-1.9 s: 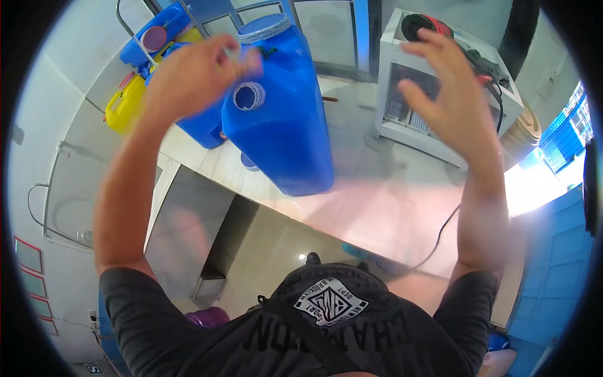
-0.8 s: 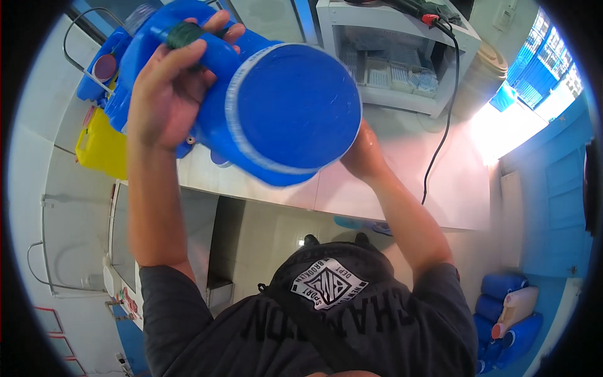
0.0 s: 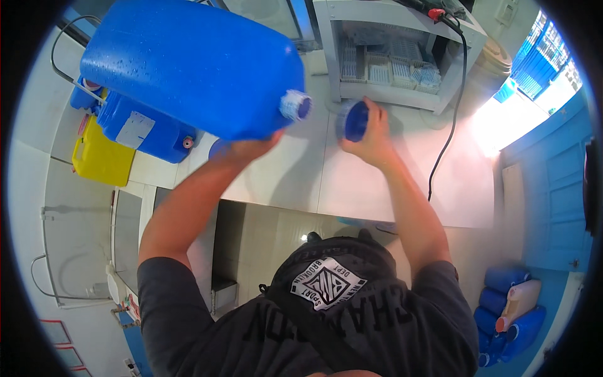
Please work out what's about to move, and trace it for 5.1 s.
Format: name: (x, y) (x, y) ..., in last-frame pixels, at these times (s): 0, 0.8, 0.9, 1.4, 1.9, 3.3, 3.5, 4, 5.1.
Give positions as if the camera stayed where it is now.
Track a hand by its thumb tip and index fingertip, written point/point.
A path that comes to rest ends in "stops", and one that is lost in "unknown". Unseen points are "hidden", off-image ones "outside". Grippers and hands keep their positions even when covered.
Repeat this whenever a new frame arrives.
large blue water jug with printed label: (193, 71) (215, 88) (201, 74) (199, 76) (236, 108) (251, 80) stops
blue screw lid: (353, 122) (390, 150) (390, 150) (390, 150) (390, 150) (339, 138) stops
clear plastic inner lid: hidden (320, 111) (329, 116) (385, 127) (316, 104) (341, 137) stops
left hand: (284, 117)/(287, 96) (316, 136)/(322, 125) (298, 118)/(303, 106) (166, 22)/(174, 27) (163, 48)/(166, 52) (189, 140)/(193, 141) (190, 138)/(194, 142) (185, 139)/(193, 143) (187, 152)/(201, 156)
right hand: (341, 139)/(369, 98) (319, 136)/(325, 134) (342, 133)/(347, 134) (383, 143)/(393, 137) (320, 113)/(323, 104) (342, 157)/(347, 134) (354, 129)/(362, 110) (410, 70)/(415, 70) (266, 210)/(263, 204)

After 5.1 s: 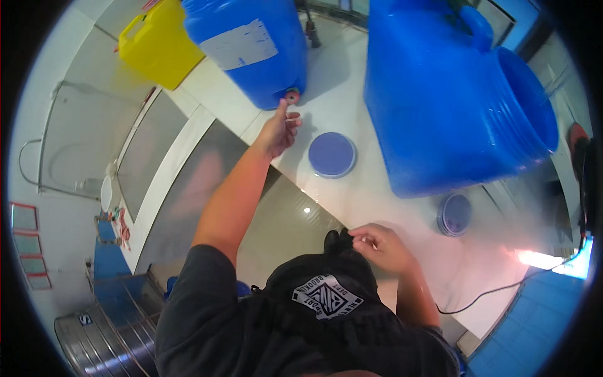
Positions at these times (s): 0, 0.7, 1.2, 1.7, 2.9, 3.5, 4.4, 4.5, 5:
red and white toothbrush: hidden (120, 235) (121, 233) (232, 153) (298, 95) (307, 97) (317, 100) (310, 101) (311, 148)
left hand: (283, 104)/(297, 117) (151, 228)/(150, 230) (129, 243)/(125, 241) (236, 193)/(240, 178) (291, 95)/(301, 109) (291, 97)/(310, 110) (290, 100)/(300, 110) (290, 99)/(298, 109) (291, 100)/(304, 109)
right hand: (357, 245)/(355, 234) (228, 214)/(225, 206) (191, 214)/(192, 208) (237, 152)/(247, 140) (300, 117)/(302, 101) (300, 117)/(304, 104) (320, 120)/(324, 106) (311, 119)/(318, 101) (313, 166)/(315, 145)

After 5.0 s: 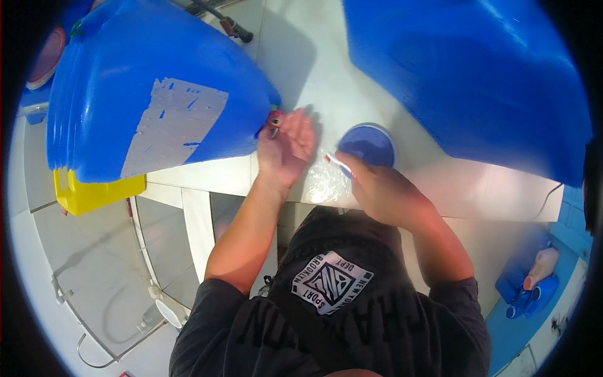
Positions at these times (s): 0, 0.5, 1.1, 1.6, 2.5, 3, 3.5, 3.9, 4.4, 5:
blue screw lid: (366, 150) (366, 150) (352, 150) (399, 161) (377, 158) stops
red and white toothbrush: (340, 165) (466, 181) (529, 162) stops
red and black heat gun: hidden hidden hidden hidden hidden hidden hidden hidden (402, 117) (352, 84)
printed plastic shrink seal: hidden hidden hidden (536, 69) (522, 184) (377, 195) (267, 142) (268, 110) (274, 111) (279, 110)
left hand: (270, 119)/(293, 119) (264, 106)/(275, 111) (342, 146)/(321, 133) (422, 183)/(403, 163) (514, 179)/(513, 166) (374, 209)/(356, 196) (270, 143)/(260, 153) (269, 112)/(260, 122) (290, 114)/(259, 115) (293, 114)/(263, 111)
right hand: (357, 185)/(342, 159) (475, 205)/(474, 191) (540, 108)/(542, 98) (536, 75)/(536, 69) (527, 186)/(519, 183) unknown

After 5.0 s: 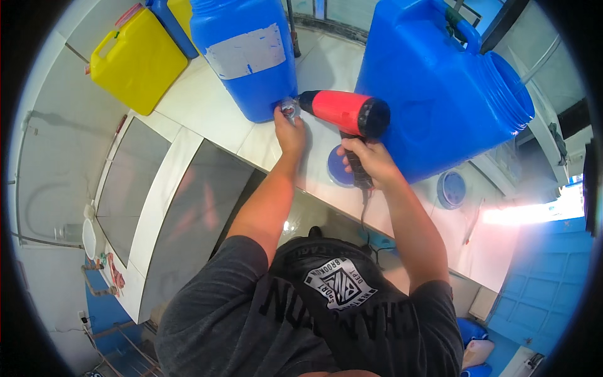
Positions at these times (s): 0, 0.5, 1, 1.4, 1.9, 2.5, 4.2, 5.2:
red and black heat gun: (347, 112) (353, 117) (352, 120) (350, 112) (342, 97) (347, 100) hidden (546, 130)
left hand: (297, 117)/(278, 105) (297, 118)/(278, 105) (293, 122)/(282, 111) (293, 116)/(284, 109) (289, 116)/(285, 109) (289, 116)/(289, 109) (139, 65)/(143, 66) (99, 44)/(106, 42)
right hand: (345, 144)/(343, 143) (350, 145)/(348, 147) (353, 149)/(349, 149) (348, 140)/(346, 144) (344, 124)/(341, 129) (349, 125)/(345, 132) unknown

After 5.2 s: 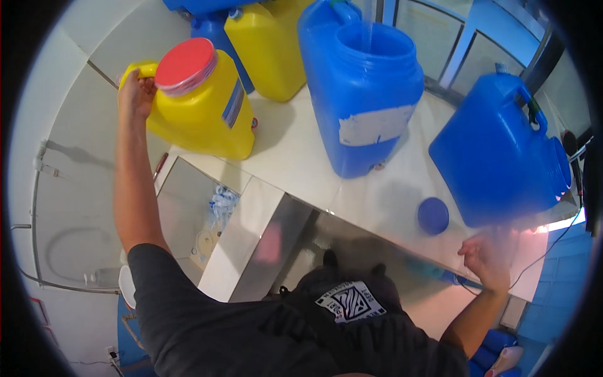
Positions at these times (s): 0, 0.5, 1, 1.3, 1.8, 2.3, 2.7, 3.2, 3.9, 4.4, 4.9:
red and black heat gun: (571, 156) (571, 156) (571, 156) (571, 156) (571, 156) (571, 156) (571, 156) (571, 156) (571, 156) (562, 130) hidden
yellow water jug with red lid: (198, 106) (264, 144) (276, 157) stops
printed plastic shrink seal: hidden hidden hidden hidden (514, 240) (515, 258) (520, 239) (520, 236) (480, 221) (323, 212) (304, 194)
left hand: (137, 69)/(145, 66) (188, 52)/(210, 50) (513, 175)/outside (520, 255)/(533, 236) (514, 241)/(511, 232) (519, 248)/(525, 246) (514, 241)/(514, 227) (514, 240)/(514, 219) (478, 221)/(476, 216) (325, 214)/(314, 216) (304, 196)/(295, 199)
right hand: (469, 260)/(468, 244) (491, 257)/(491, 243) (530, 189)/(531, 185) (523, 177)/(525, 175) (525, 245)/(520, 235) (517, 260)/(514, 257) (522, 245)/(518, 242) (522, 243)/(518, 239) (532, 219)/(542, 203) (563, 139)/(567, 141) unknown

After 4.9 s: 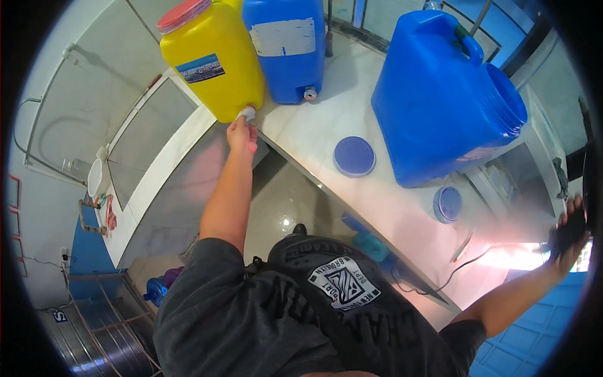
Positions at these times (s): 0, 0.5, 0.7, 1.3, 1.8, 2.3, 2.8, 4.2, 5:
blue screw lid: (448, 204) (448, 204) (448, 204) (448, 204) (448, 204) (448, 204) (448, 204) (454, 205) (477, 241)
clear plastic inner lid: (449, 203) (449, 203) (449, 203) (449, 203) (449, 203) (449, 203) (449, 203) (455, 204) (478, 240)
red and black heat gun: (584, 221) (517, 202) (397, 158) (296, 121) (300, 111) (300, 114) (313, 121) (557, 182) (557, 182)
left hand: (245, 115)/(240, 120) (259, 113)/(241, 111) (261, 113)/(245, 113) (261, 114)/(248, 110) (257, 121)/(244, 117) (254, 126)/(244, 118) (250, 119)/(250, 116) (439, 219)/(443, 192) (464, 202)/(460, 194)
right hand: (581, 228)/(582, 197) (464, 297)/(476, 230) (392, 221)/(394, 193) (299, 151)/(303, 147) (302, 139)/(303, 136) (301, 137)/(302, 138) (316, 149)/(312, 145) (528, 166)/(528, 165) (487, 202)/(481, 188)

